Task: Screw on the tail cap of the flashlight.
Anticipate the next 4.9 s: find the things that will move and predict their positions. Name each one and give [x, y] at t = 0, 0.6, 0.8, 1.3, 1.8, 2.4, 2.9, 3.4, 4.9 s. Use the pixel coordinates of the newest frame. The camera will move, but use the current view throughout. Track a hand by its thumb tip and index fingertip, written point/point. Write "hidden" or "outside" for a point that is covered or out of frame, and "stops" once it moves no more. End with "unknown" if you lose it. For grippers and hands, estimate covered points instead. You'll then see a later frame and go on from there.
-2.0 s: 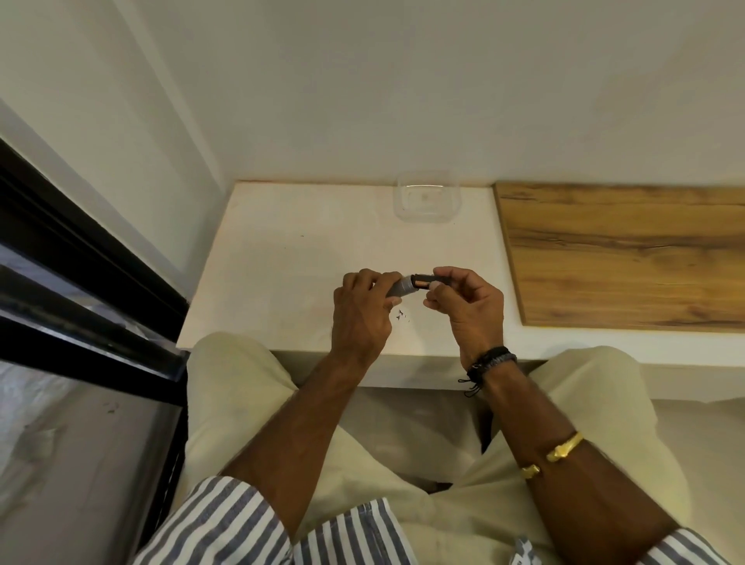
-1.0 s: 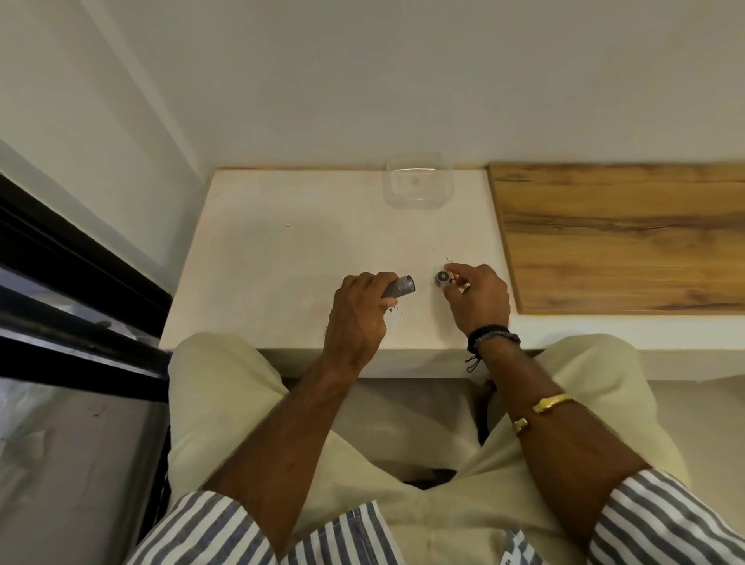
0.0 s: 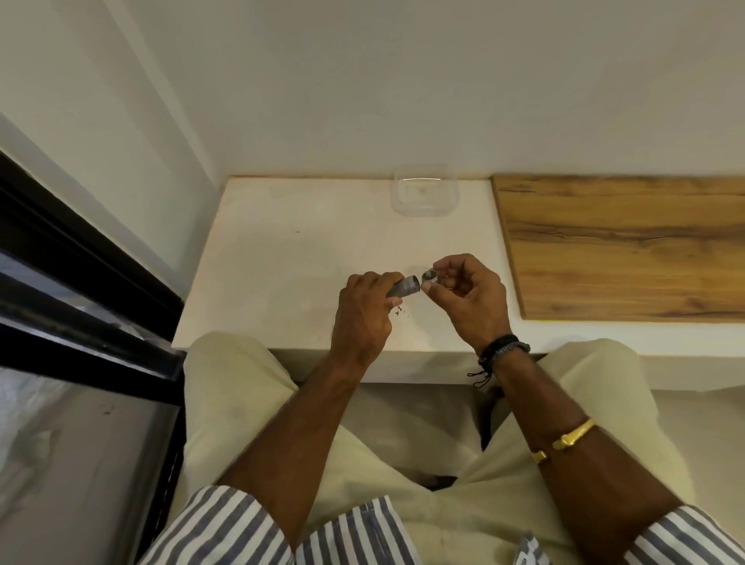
flashlight tail cap: [430, 277] [429, 287] [429, 289] [430, 292] [432, 293] [433, 296] [431, 296] [428, 292] [425, 290]
left hand: [394, 304]/[394, 277] [397, 303]/[404, 280] [399, 305]/[404, 281] [397, 305]/[404, 280] [400, 305]/[408, 282] stops
right hand: [426, 284]/[435, 269] [427, 298]/[431, 279] [430, 298]/[428, 279] [429, 275]/[430, 296] [432, 274]/[437, 305] [433, 279]/[435, 304] [434, 279]/[436, 307] [428, 288]/[431, 294] [424, 283]/[435, 291]

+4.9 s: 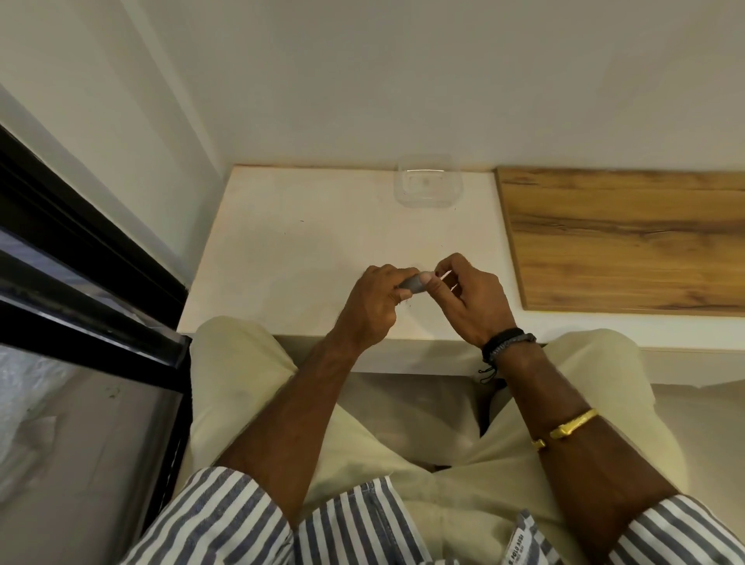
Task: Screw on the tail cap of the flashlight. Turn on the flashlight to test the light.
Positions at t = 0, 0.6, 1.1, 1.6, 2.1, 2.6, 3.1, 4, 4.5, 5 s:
silver flashlight: [411, 283] [423, 297] [424, 288] [436, 277] [445, 275] [443, 279] [445, 277] [443, 240] [456, 234] [462, 255]
flashlight tail cap: [427, 278] [436, 278] [443, 277] [469, 269] [479, 267] [478, 271] [479, 268] [468, 251] [476, 252] [491, 240]
left hand: [402, 288]/[412, 272] [412, 301]/[421, 295] [412, 275]/[409, 261] [328, 247]/[375, 260] [328, 241]/[376, 256] [329, 245]/[376, 257] [331, 241]/[379, 255] [304, 245]/[343, 247] [303, 246]/[340, 248] [310, 244]/[348, 249]
right hand: [426, 270]/[438, 280] [446, 270]/[442, 303] [440, 266]/[431, 268] [462, 261]/[452, 261] [476, 262]/[462, 258] [473, 266]/[463, 263] [477, 261]/[463, 262] [434, 246]/[446, 232] [447, 242]/[458, 227] [468, 231]/[465, 237]

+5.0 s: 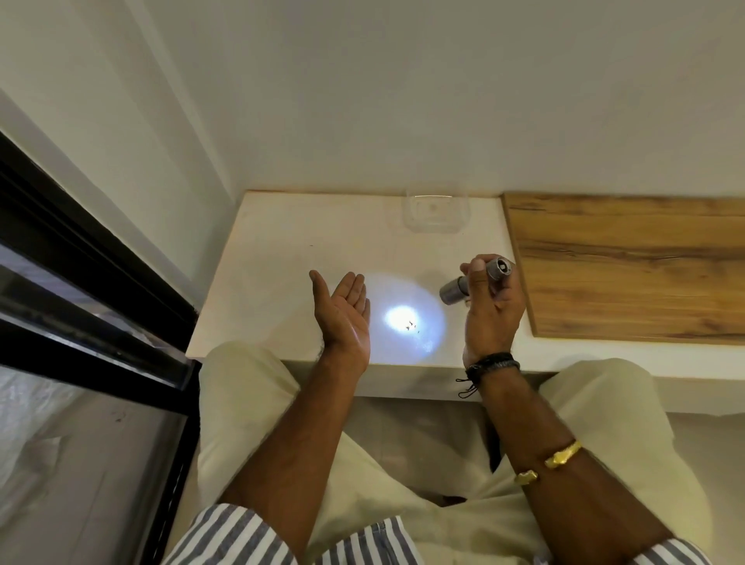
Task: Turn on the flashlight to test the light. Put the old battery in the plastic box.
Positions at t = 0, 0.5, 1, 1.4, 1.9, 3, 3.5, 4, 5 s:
silver flashlight: [470, 283] [473, 297] [464, 300] [458, 297] [416, 290] [369, 187] [369, 184] stops
flashlight tail cap: [499, 269] [507, 286] [499, 292] [490, 285] [423, 270] [369, 170] [369, 165] stops
left hand: [319, 271]/[356, 275] [340, 271]/[386, 282] [346, 274]/[392, 284] [351, 273]/[391, 282] [411, 280]/[400, 259] [369, 179]/[366, 167] [368, 180]/[364, 169] [361, 180]/[355, 172] [444, 282]/[441, 276]
right hand: [476, 260]/[473, 265] [507, 278]/[487, 280] [496, 286]/[478, 286] [484, 281]/[471, 280] [408, 291]/[415, 265] [370, 189]/[371, 179] [368, 184]/[370, 174] [366, 186]/[376, 173] [480, 280]/[478, 273]

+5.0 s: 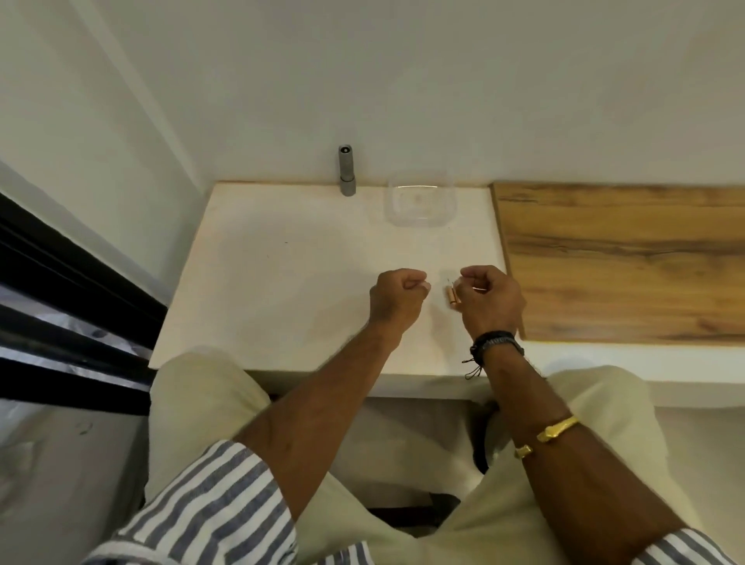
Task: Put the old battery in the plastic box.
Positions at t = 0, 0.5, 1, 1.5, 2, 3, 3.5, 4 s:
bunch of copper-colored batteries: [454, 296] [460, 295] [460, 297] [454, 292] [434, 268] [426, 184] [415, 181] [412, 190]
left hand: [426, 285]/[423, 277] [446, 292]/[440, 281] [453, 304]/[455, 296] [445, 294]/[447, 286] [430, 268]/[427, 259] [424, 188]/[416, 183] [390, 173]/[391, 167] [385, 185]/[386, 178]
right hand: [464, 282]/[462, 274] [460, 300]/[465, 294] [455, 304]/[459, 291] [447, 304]/[451, 293] [436, 277]/[442, 264] [429, 188]/[431, 184] [418, 179]/[424, 179] [425, 192]/[423, 181]

